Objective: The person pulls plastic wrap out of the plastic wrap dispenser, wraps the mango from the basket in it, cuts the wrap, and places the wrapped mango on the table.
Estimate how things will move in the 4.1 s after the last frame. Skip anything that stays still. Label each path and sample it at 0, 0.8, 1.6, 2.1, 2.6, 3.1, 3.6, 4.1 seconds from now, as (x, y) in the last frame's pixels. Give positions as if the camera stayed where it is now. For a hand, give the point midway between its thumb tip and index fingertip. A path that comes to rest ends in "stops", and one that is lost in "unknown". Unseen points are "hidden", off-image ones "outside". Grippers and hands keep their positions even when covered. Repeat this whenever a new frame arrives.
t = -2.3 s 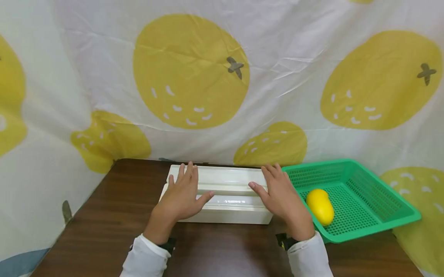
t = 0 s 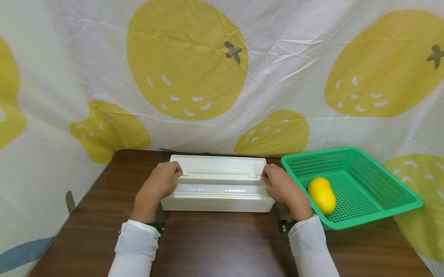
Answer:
clear plastic wrap sheet: (222, 183) (221, 172) (222, 168) stops
left hand: (181, 171) (178, 159) (175, 149) (172, 145) (168, 142) (163, 140) (157, 141) (153, 144)
right hand: (256, 175) (260, 164) (266, 153) (271, 149) (277, 148) (283, 148) (291, 147) (298, 150)

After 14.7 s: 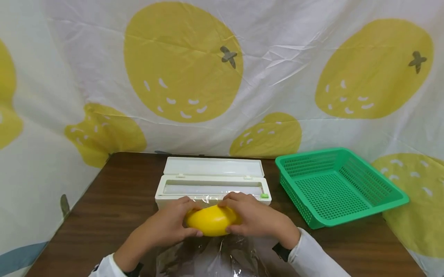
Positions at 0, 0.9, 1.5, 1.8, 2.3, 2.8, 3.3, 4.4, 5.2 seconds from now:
yellow mango: (212, 220) (212, 232) (216, 231) (217, 230) stops
left hand: (202, 217) (201, 227) (211, 225) stops
right hand: (219, 212) (218, 221) (219, 220) (236, 236) (260, 269) (260, 270) (260, 273) (233, 214) (220, 207)

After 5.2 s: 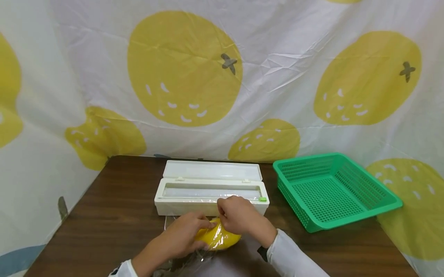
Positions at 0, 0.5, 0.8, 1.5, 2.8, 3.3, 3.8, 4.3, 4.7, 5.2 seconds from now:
clear plastic wrap sheet: (207, 246) (206, 247) (205, 247) (204, 248) (191, 246) (192, 246) (192, 246) (200, 238) (208, 235) (210, 239)
left hand: (210, 229) (210, 229) (210, 229) (209, 228) (163, 273) outside (165, 270) (173, 239) (198, 219) (217, 209)
right hand: (219, 209) (216, 212) (216, 214) (216, 217) (215, 221) stops

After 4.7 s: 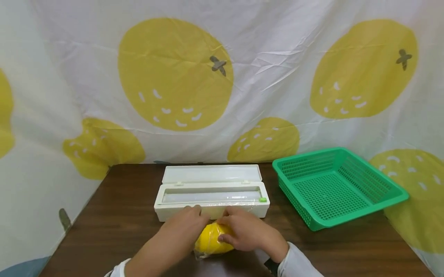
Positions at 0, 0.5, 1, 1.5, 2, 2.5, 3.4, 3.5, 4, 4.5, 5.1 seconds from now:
clear plastic wrap sheet: (210, 239) (211, 243) (211, 242) (213, 242) (217, 241) (219, 239) (219, 240) (219, 240) (220, 233) (221, 231) (217, 226)
yellow mango: (214, 238) (214, 240) (214, 239) (215, 239) (217, 238) (219, 237) (219, 238) (219, 237) (220, 235) (221, 231) (218, 226)
left hand: (198, 223) (217, 212) (218, 210) (217, 211) (222, 223) (215, 231) (213, 229) (214, 230) (219, 237) (218, 226) (213, 220)

